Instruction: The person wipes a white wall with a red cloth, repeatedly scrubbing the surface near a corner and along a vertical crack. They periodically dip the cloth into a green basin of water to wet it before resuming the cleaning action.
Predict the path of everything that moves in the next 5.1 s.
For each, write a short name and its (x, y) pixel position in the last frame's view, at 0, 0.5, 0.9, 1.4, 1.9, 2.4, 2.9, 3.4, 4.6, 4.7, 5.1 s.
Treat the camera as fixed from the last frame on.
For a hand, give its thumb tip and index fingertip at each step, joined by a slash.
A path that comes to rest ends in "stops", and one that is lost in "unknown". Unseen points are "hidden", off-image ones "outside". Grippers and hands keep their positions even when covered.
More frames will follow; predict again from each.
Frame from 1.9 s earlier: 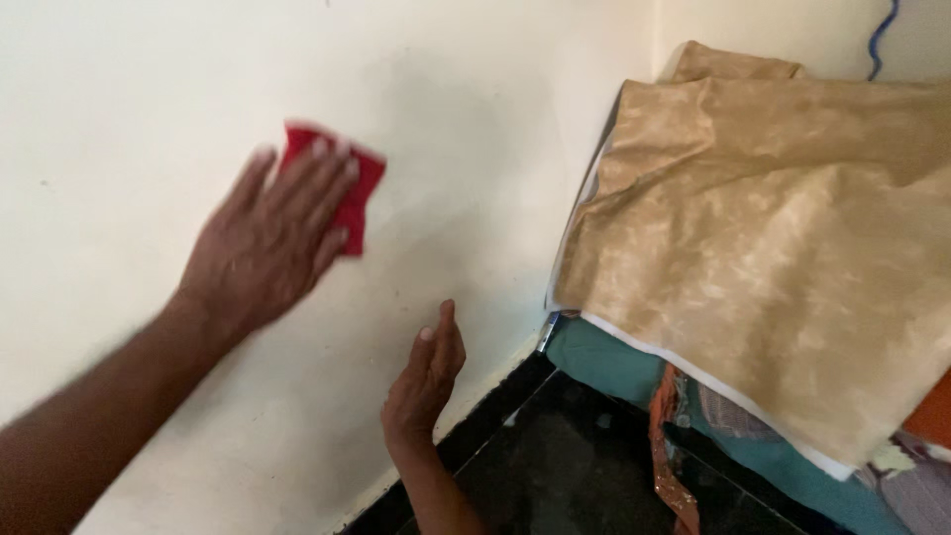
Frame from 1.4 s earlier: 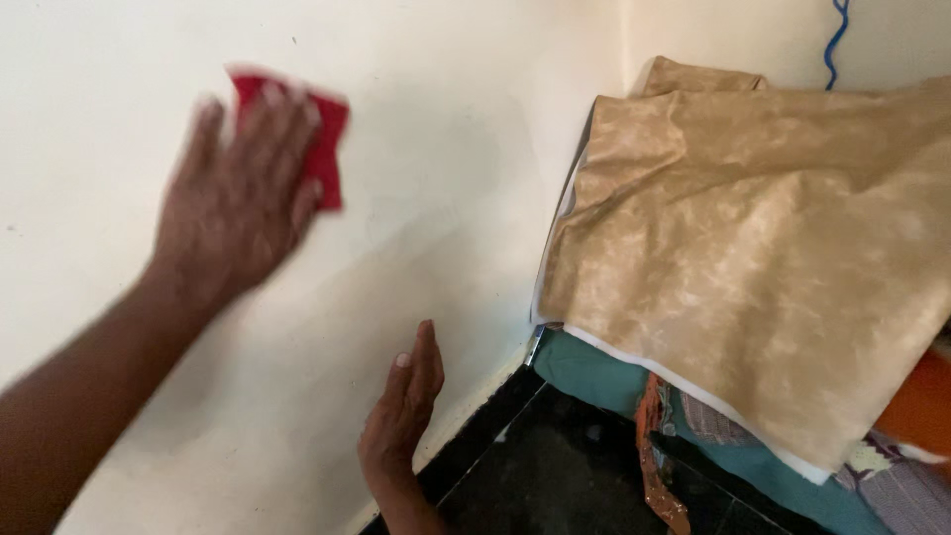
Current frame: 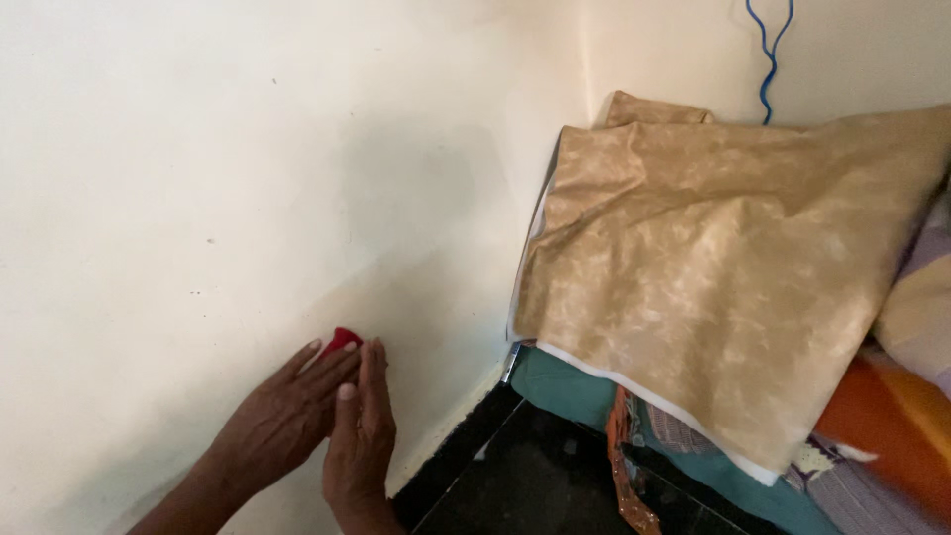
red cloth: (342, 348) (364, 339) (417, 297) (425, 274) (293, 287) (358, 237) (491, 276) (502, 241) (459, 257) (435, 178) (396, 266)
left hand: (332, 427)/(358, 378) (272, 287)/(297, 232) (260, 284)/(282, 214) (285, 279)/(312, 210) (246, 274)/(270, 196) (295, 276)/(318, 203) (326, 302)/(355, 237) (359, 319)/(393, 265) (355, 300)/(376, 252) (351, 300)/(372, 249) (331, 291)/(351, 230)
right hand: (351, 378)/(374, 348) (349, 344)/(390, 316) (398, 298)/(434, 282) (388, 269)/(423, 242) (318, 305)/(338, 257) (359, 284)/(391, 249) (473, 275)/(492, 262) (477, 250)/(510, 239) (446, 232)/(477, 218) (429, 192)/(464, 164) (386, 280)/(421, 240)

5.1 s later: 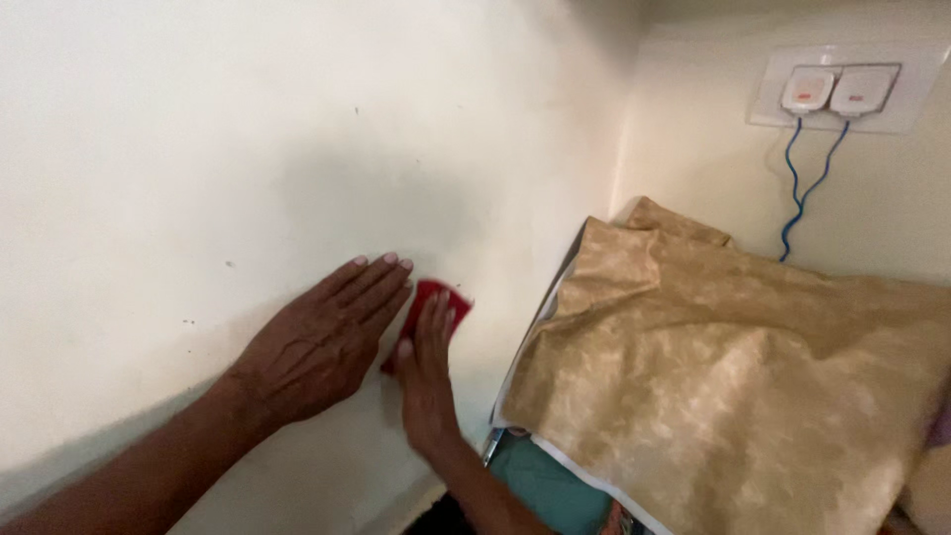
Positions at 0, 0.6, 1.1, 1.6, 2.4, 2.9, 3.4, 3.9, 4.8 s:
red cloth: (429, 320) (542, 217) (450, 227) (380, 322) (349, 427) (439, 463) (231, 483) (350, 369) (458, 418)
left hand: (376, 344)/(409, 284) (365, 343)/(397, 284) (343, 329)/(380, 269) (335, 365)/(371, 303) (318, 416)/(356, 359) (334, 443)/(367, 371) (323, 436)/(354, 362) (314, 425)/(338, 359) (324, 431)/(343, 363)
right hand: (421, 335)/(455, 297) (529, 232)/(527, 239) (444, 252)/(475, 219) (356, 430)/(398, 406) (363, 453)/(406, 428) (398, 429)/(434, 415) (385, 419)/(423, 403) (386, 401)/(429, 377) (436, 403)/(462, 397)

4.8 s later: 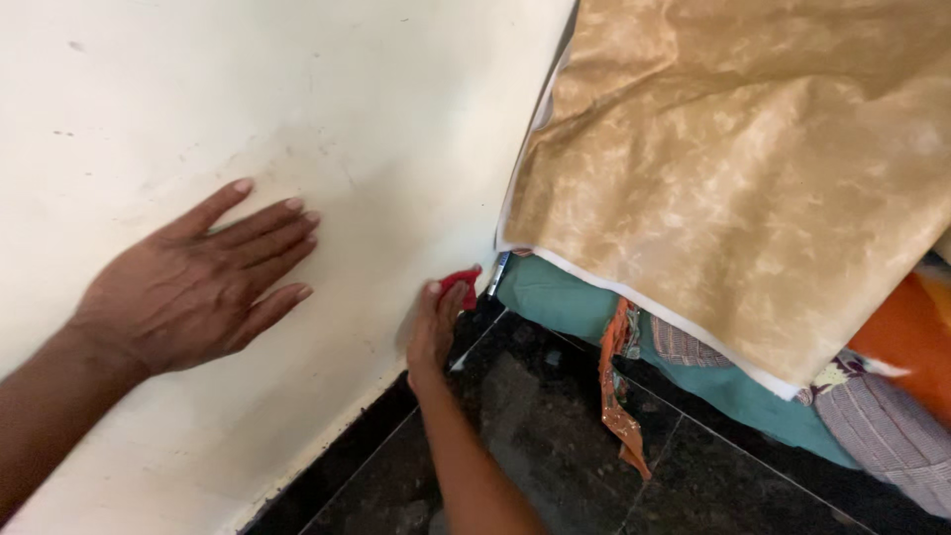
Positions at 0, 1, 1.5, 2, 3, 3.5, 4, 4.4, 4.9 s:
red cloth: (455, 291) (301, 362) (281, 382) (258, 405) (306, 352) (326, 360) (365, 388) (326, 353) (354, 370)
left hand: (291, 316)/(299, 244) (308, 309)/(325, 226) (308, 316)/(331, 241) (292, 330)/(310, 265) (268, 311)/(307, 254) (292, 341)/(342, 278) (281, 320)/(319, 262) (297, 325)/(334, 268) (281, 319)/(321, 260)
right hand: (426, 279)/(458, 271) (335, 324)/(394, 306) unknown

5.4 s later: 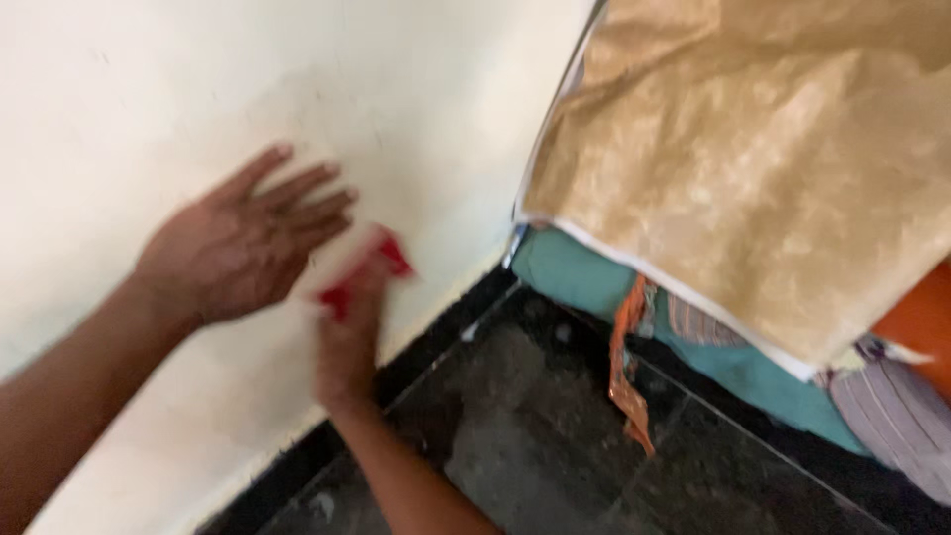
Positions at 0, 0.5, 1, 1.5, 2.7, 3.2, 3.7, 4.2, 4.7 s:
red cloth: (364, 273) (383, 246) (352, 179) (438, 280) (148, 197) outside hidden hidden hidden
left hand: (342, 265)/(382, 218) (335, 236)/(364, 167) (328, 230)/(333, 139) (329, 228)/(342, 152) outside outside unknown
right hand: (301, 282)/(372, 248) (332, 254)/(396, 228) (372, 209)/(445, 185) (342, 270)/(415, 253) (118, 252)/(142, 183) outside unknown

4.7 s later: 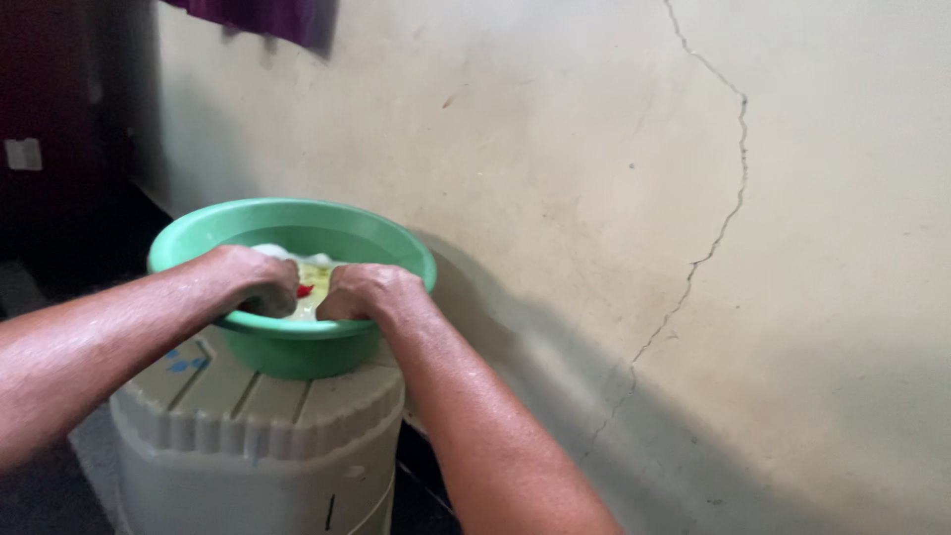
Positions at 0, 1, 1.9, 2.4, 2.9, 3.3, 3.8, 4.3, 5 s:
red cloth: (303, 291) (307, 245) (304, 289) (312, 282) (313, 242) (321, 248) (306, 234) (303, 233) (298, 231)
left hand: (292, 307)/(301, 305) (329, 215)/(313, 219) (321, 295)/(318, 293) (330, 265)/(339, 264) (329, 261)/(334, 231) (342, 249)/(331, 253) (299, 242)/(306, 231) (297, 236)/(302, 229) (303, 241)/(296, 212)
right hand: (336, 323)/(342, 312) (312, 298)/(336, 225) (335, 297)/(336, 265) (333, 306)/(331, 271) (337, 300)/(335, 265) (331, 302)/(333, 256) (321, 297)/(335, 239) (323, 303)/(333, 261) (331, 302)/(343, 243)

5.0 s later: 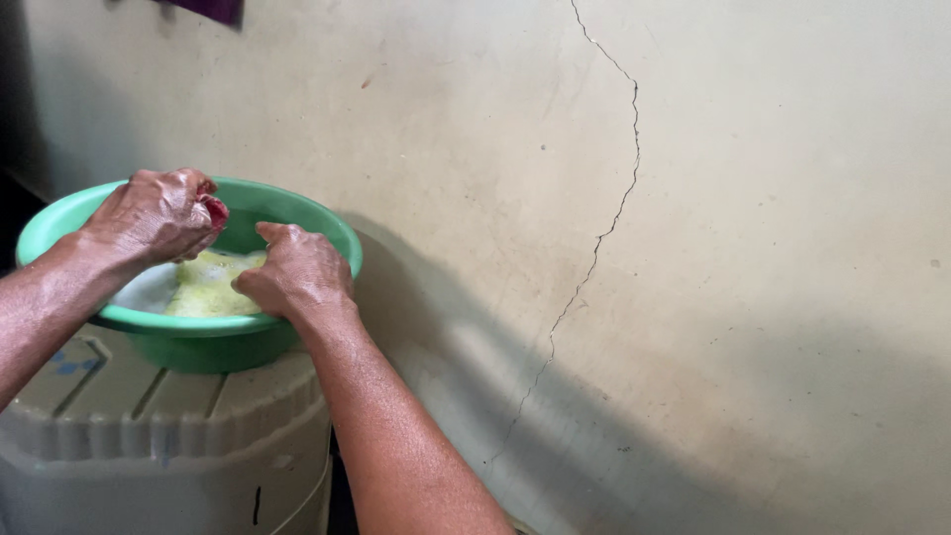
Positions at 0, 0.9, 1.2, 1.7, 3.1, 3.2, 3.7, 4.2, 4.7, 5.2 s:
red cloth: (211, 213) (226, 213) (222, 221) (237, 215) (626, 213) (624, 208) (613, 201) (599, 179) (675, 226) (697, 180)
left hand: (216, 224)/(207, 192) (232, 222)/(235, 185) (229, 209)/(219, 194) (250, 208)/(225, 208) (643, 236)/(619, 190) (627, 222)/(600, 182) (652, 206)/(617, 163) (651, 216)/(607, 174) (685, 250)/(667, 198) (701, 225)/(699, 167)
right hand: (245, 287)/(259, 225) (248, 264)/(254, 222) (243, 259)/(257, 207) (267, 231)/(304, 196) (661, 234)/(680, 178) (678, 233)/(702, 179) (710, 239)/(711, 180) (707, 247)/(705, 192) (723, 302)/(726, 250) (720, 309)/(722, 248)

